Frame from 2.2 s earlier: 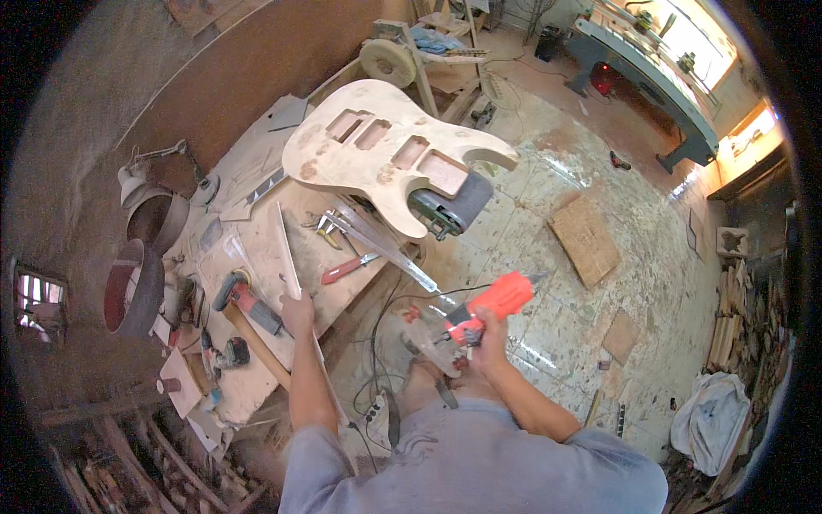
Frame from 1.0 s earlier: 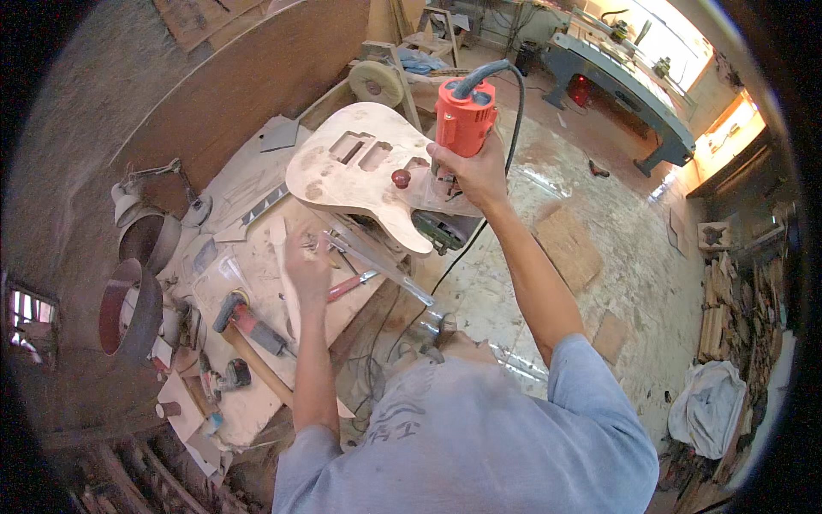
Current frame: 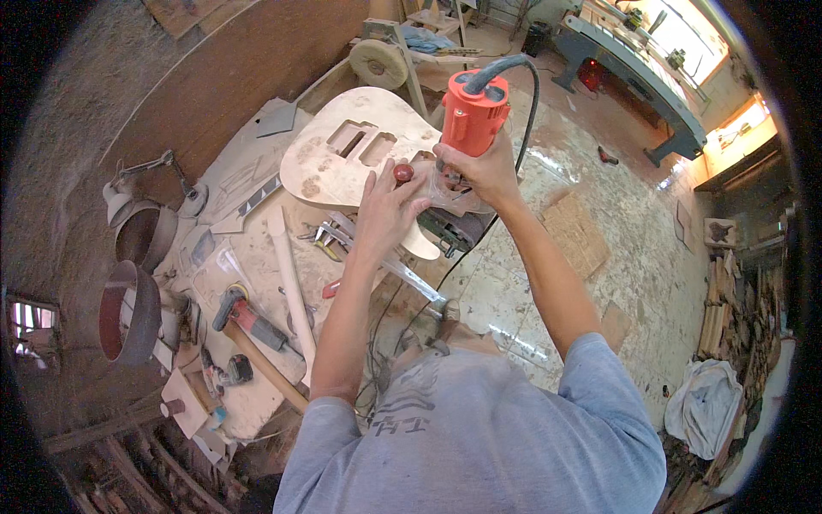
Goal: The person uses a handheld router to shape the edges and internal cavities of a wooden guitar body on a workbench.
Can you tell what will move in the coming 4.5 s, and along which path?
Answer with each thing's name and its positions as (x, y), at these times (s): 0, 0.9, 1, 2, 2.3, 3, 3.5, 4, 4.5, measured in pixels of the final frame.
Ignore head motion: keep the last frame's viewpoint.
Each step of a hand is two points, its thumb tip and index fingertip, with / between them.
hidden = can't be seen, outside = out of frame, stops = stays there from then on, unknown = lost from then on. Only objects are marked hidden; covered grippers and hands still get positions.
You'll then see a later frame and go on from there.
left hand: (426, 202)/(421, 175) (489, 217)/(476, 222) (485, 229)/(472, 228) (444, 209)/(428, 174) (446, 210)/(429, 175) (446, 210)/(429, 175) (444, 211)/(427, 178) (442, 215)/(424, 181) (443, 212)/(429, 169)
right hand: (436, 150)/(457, 118) (433, 150)/(454, 112) (433, 152)/(452, 114) (427, 144)/(448, 135) (428, 142)/(454, 135) (430, 145)/(455, 137) (435, 151)/(451, 124) stops

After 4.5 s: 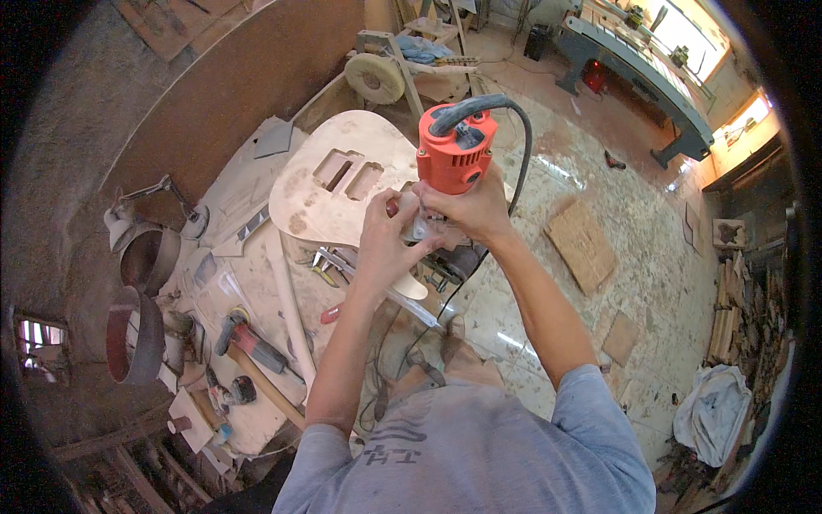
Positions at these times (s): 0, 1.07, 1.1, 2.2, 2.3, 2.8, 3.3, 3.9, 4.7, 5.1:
orange handheld router: (453, 162) (452, 159) (452, 158) (455, 157) (453, 158) (447, 159) (440, 156) (435, 157) (443, 140) (451, 147)
left hand: (434, 245)/(419, 199) (435, 248)/(419, 206) (436, 248)/(419, 206) (476, 249)/(422, 183) (473, 245)/(420, 181) (443, 241)/(411, 186) (400, 196)/(408, 176) (378, 192)/(411, 174) (470, 128)/(443, 91) (444, 149)/(403, 89)
right hand: (417, 194)/(431, 156) (415, 183)/(435, 157) (416, 182)/(436, 156) (420, 184)/(437, 154) (418, 186)/(435, 158) (417, 189)/(428, 148) (413, 186)/(431, 139) (409, 187)/(425, 137) (404, 169)/(426, 119) (413, 174)/(431, 145)

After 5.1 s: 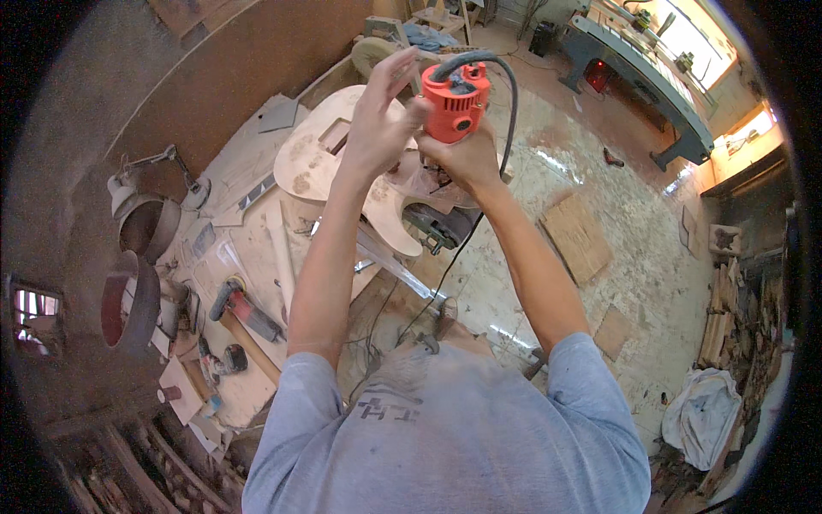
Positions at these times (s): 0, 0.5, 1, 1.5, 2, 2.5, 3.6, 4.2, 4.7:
orange handheld router: (452, 116) (469, 123) (476, 97) (607, 127) (603, 131) (459, 121) (468, 124) (455, 110) (473, 126)
left hand: (445, 111)/(411, 60) (406, 175)/(403, 150) (406, 162)/(401, 133) (431, 199)/(437, 181) (384, 166)/(388, 152) (405, 185)/(392, 151) (400, 175)/(399, 157) (394, 168)/(390, 155) (402, 178)/(397, 152)
right hand: (416, 137)/(433, 113) (424, 141)/(440, 126) (438, 112)/(455, 104) (587, 99)/(609, 96) (566, 119)/(586, 116) (422, 139)/(439, 121) (423, 140)/(445, 124) (419, 129)/(435, 113) (425, 145)/(445, 128)

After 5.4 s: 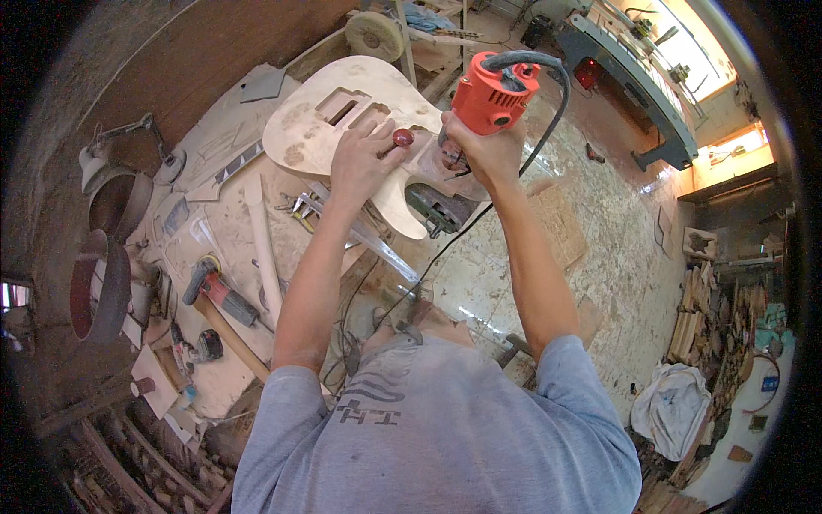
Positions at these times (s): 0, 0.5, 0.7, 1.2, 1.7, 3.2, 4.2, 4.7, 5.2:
orange handheld router: (487, 107) (496, 112) (496, 102) (491, 113) (487, 102) (499, 119) (485, 107) (472, 91) (479, 99)
right hand: (446, 117)/(465, 105) (455, 118)/(475, 108) (454, 113)/(473, 103) (446, 123)/(467, 110) (443, 113)/(462, 103) (453, 128)/(474, 113) (438, 116)/(460, 100) (431, 104)/(447, 93) (435, 110)/(453, 94)

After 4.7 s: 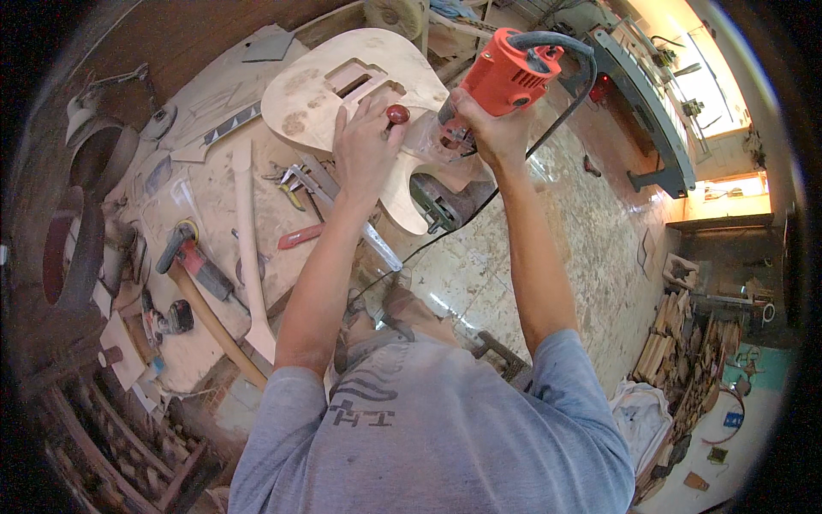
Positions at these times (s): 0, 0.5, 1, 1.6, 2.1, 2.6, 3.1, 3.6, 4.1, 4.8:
orange handheld router: (498, 87) (505, 97) (507, 92) (522, 106) (518, 107) (530, 118) (518, 109) (522, 120) (507, 109) (504, 89)
left hand: (405, 126)/(399, 112) (412, 136)/(397, 116) (419, 141)/(401, 115) (426, 148)/(405, 127) (426, 152)/(408, 128) (436, 159)/(413, 134) (429, 155)/(411, 131) (420, 149)/(411, 129) (404, 138)/(398, 121) (402, 129)/(392, 113)
right hand: (454, 93)/(472, 84) (458, 100)/(480, 87) (462, 97)/(482, 84) (474, 110)/(498, 93) (469, 110)/(496, 94) (483, 120)/(509, 99) (474, 114)/(498, 100) (474, 120)/(498, 108) (454, 112)/(476, 101) (456, 95)/(479, 79)

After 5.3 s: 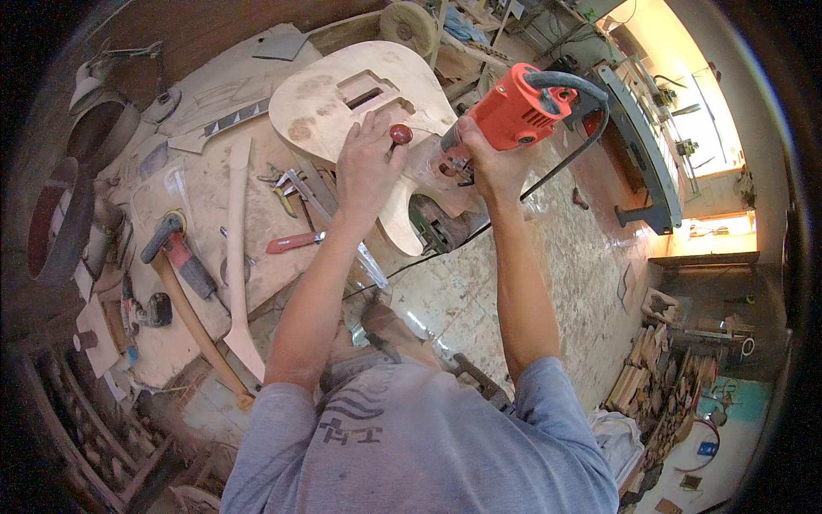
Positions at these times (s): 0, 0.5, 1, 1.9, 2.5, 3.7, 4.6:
orange handheld router: (510, 118) (515, 115) (527, 143) (524, 139) (533, 149) (528, 139) (545, 159)
left hand: (405, 147)/(399, 128) (412, 150)/(400, 123) (423, 171)/(410, 144) (423, 171)/(411, 146) (430, 179)/(416, 155) (433, 189)/(414, 157) (438, 201)/(428, 163)
right hand: (462, 121)/(482, 111) (473, 118)/(496, 104) (483, 143)/(512, 119) (484, 140)/(511, 117) (491, 150)/(521, 122) (487, 144)/(504, 121) (501, 165)/(535, 128)

